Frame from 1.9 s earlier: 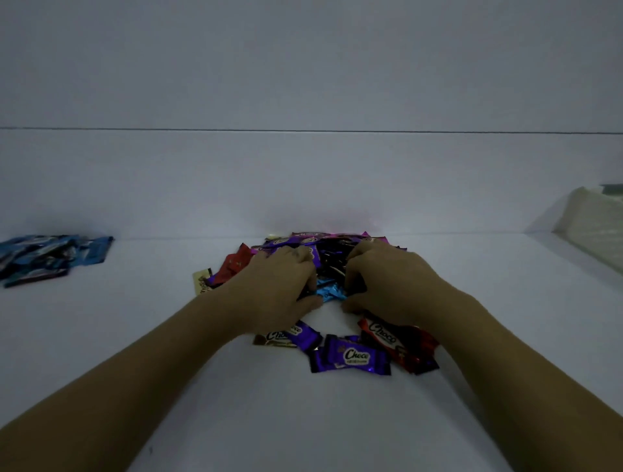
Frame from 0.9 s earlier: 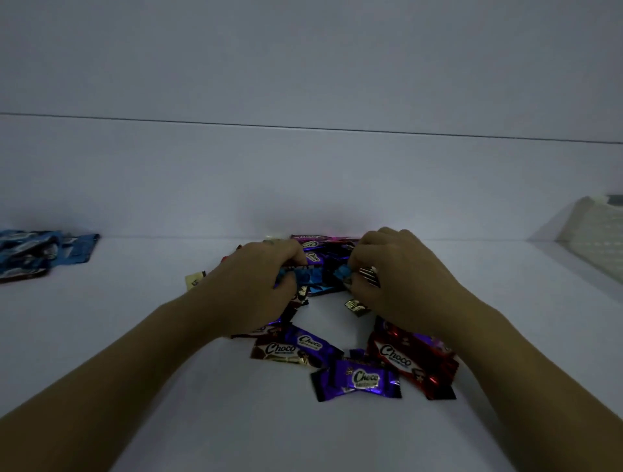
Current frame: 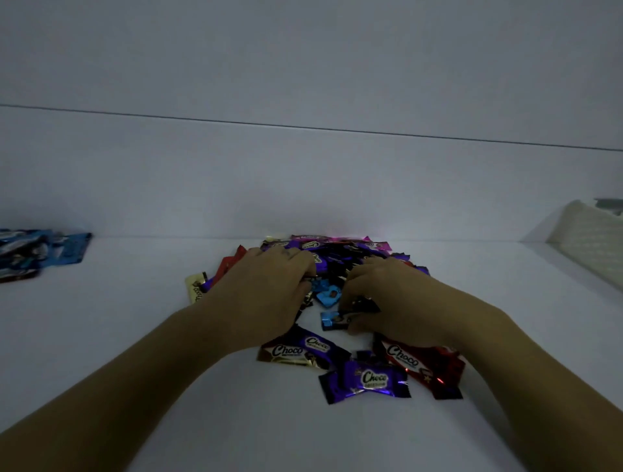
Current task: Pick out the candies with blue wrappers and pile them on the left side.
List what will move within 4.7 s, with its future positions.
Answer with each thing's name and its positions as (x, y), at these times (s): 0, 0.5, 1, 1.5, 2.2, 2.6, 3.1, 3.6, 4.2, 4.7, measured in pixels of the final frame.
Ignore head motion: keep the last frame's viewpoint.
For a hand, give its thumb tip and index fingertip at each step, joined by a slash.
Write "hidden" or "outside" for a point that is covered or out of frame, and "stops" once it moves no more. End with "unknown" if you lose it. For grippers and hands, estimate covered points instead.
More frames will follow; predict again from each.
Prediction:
blue-wrapped candies: (316, 288) (329, 303) (343, 319) (341, 317) (341, 312) (332, 288) (320, 259) (160, 257) outside hidden
blue-wrapped candy: hidden hidden (372, 266) (374, 269) (373, 250) (368, 253) (353, 241) (215, 239) outside hidden
left hand: (315, 269)/(320, 264) (343, 295)/(355, 287) (343, 311)/(355, 303) (352, 313)/(359, 302) (351, 315)/(366, 297) (341, 288)/(353, 274) (318, 257)/(327, 244) (154, 251)/(164, 240) outside outside/(6, 247)
right hand: (337, 321)/(325, 301) (375, 310)/(369, 304) (362, 272)/(360, 267) (364, 272)/(360, 270) (365, 253)/(363, 247) (362, 256)/(360, 251) (353, 248)/(357, 253) (208, 229)/(221, 234) outside/(27, 203) (2, 269)/(41, 206)

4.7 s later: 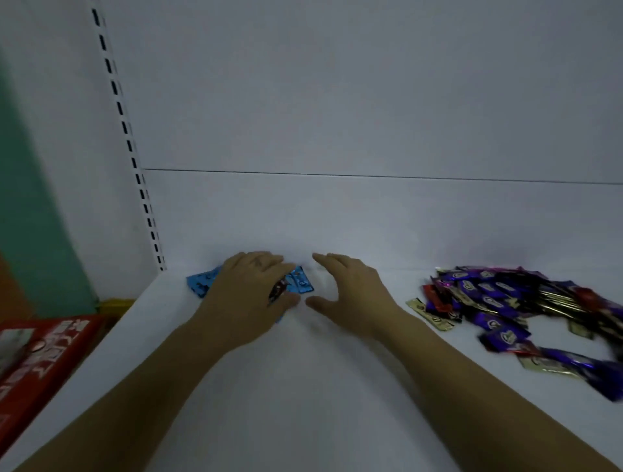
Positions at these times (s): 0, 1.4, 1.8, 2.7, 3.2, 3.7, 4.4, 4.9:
blue-wrapped candy: hidden hidden hidden (547, 301) (547, 301) (547, 301) (547, 301) (577, 268)
left hand: (298, 297)/(286, 279) (529, 272)/(509, 277) (545, 289)/(538, 269) (589, 307)/(556, 308) (571, 302)/(549, 285) (564, 305)/(540, 289) (559, 305)/(538, 291) (559, 291)/(545, 275)
right hand: (304, 295)/(314, 247) (566, 282)/(560, 278) (570, 267)/(569, 268) (560, 298)/(538, 282) (554, 301)/(536, 287) (554, 304)/(536, 290) (549, 305)/(544, 294) (574, 266)/(582, 263)

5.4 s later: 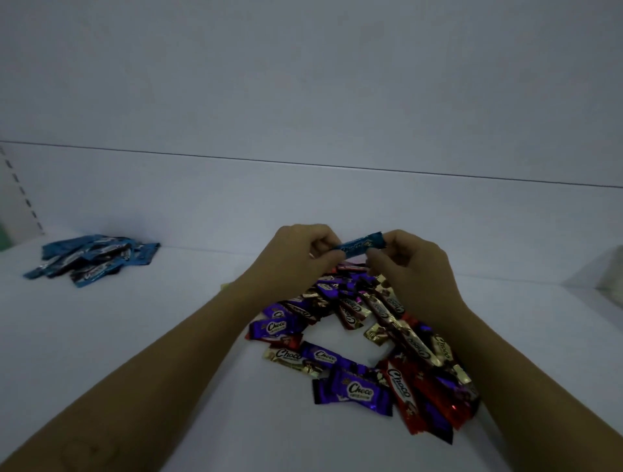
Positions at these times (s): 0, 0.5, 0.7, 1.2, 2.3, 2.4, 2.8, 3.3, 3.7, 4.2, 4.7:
blue-wrapped candy: (361, 245) (236, 251) (172, 245) hidden hidden hidden hidden hidden hidden hidden hidden
blue-wrapped candy: hidden hidden hidden hidden hidden hidden (322, 305) (322, 305) (350, 279) (301, 254) (107, 242)
purple-wrapped candy: hidden hidden hidden hidden (362, 248) (359, 264) hidden hidden hidden hidden hidden
left hand: (344, 250)/(345, 250) (222, 252)/(219, 258) (159, 245)/(151, 251) (91, 239)/(88, 224) (299, 281)/(298, 271) (308, 290)/(311, 271) (318, 280)/(321, 272) (291, 283)/(318, 273) (329, 280)/(343, 265) (293, 256)/(278, 258) (104, 243)/(102, 235)
right hand: (369, 250)/(366, 245) (260, 279)/(262, 256) (157, 292)/(182, 255) (101, 291)/(138, 265) (361, 261)/(374, 243) (365, 271)/(378, 239) (325, 293)/(325, 271) (328, 306)/(336, 290) (364, 273)/(369, 272) (323, 277)/(325, 258) (175, 297)/(185, 257)

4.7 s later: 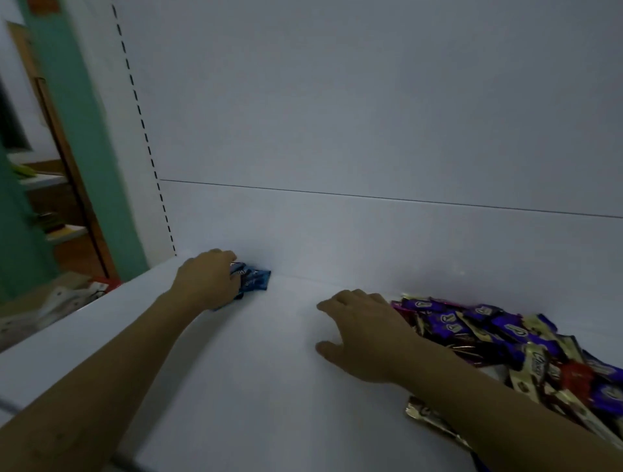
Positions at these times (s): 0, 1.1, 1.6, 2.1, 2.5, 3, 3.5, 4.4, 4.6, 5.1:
bunch of purple-wrapped candies: hidden hidden hidden hidden hidden hidden hidden (474, 335) (483, 342) (474, 313)
left hand: (236, 271)/(232, 262) (459, 363)/(438, 343) (452, 351)/(461, 316) (488, 390)/(479, 351) (443, 345)/(423, 315) (508, 332)/(473, 326) (458, 324)/(450, 300) (498, 353)/(485, 326) (498, 357)/(479, 328) (486, 326)/(466, 325)
right hand: (312, 334)/(314, 292) (501, 363)/(490, 337) (515, 336)/(512, 302) (521, 378)/(509, 334) (547, 345)/(520, 319) (502, 344)/(486, 323) (522, 358)/(515, 325) (510, 346)/(510, 334) (516, 353)/(510, 333) (512, 324)/(517, 318)

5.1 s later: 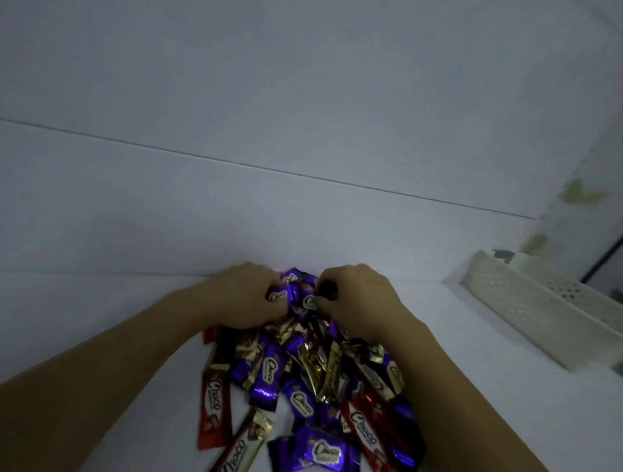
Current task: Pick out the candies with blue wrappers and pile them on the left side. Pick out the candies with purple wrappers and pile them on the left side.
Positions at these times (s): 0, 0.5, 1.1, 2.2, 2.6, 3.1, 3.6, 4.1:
bunch of purple-wrapped candies: (282, 290) (284, 277) (312, 283) (297, 257) (256, 262) (281, 280) (278, 277) (267, 253)
bunch of purple-wrapped candies: (326, 290) (365, 274) (365, 280) (329, 282) (323, 285) (354, 276) (325, 288) (324, 259)
left hand: (293, 301)/(276, 302) (298, 281)/(271, 292) (308, 283)/(302, 273) (303, 261)/(291, 275) (265, 259)/(241, 284) (288, 286)/(275, 286) (281, 283)/(274, 280) (265, 257)/(263, 257)
right hand: (313, 295)/(317, 288) (354, 276)/(359, 280) (340, 287)/(344, 280) (324, 282)/(327, 282) (308, 299)/(324, 301) (355, 284)/(348, 280) (323, 293)/(318, 278) (317, 263)/(311, 252)

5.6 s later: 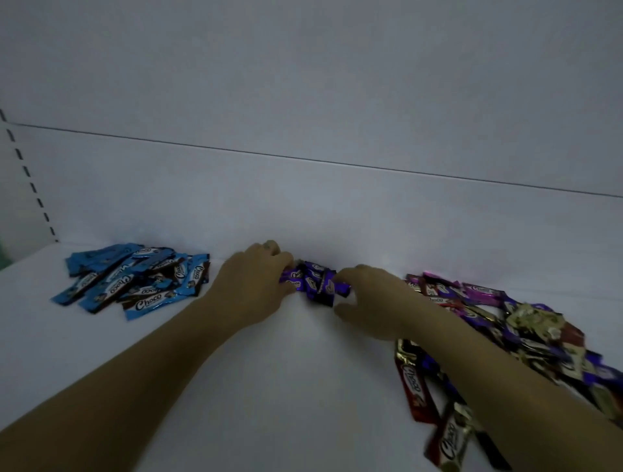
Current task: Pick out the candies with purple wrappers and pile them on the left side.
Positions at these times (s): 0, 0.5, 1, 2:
purple Choco candy: (456, 376) (456, 376) (442, 356) (434, 368)
left hand: (300, 279)/(294, 262) (436, 371)/(436, 330) (479, 380)/(459, 315) (448, 352)/(443, 303)
right hand: (334, 301)/(332, 275) (458, 334)/(436, 312) (468, 342)/(457, 326) (474, 312)/(486, 313)

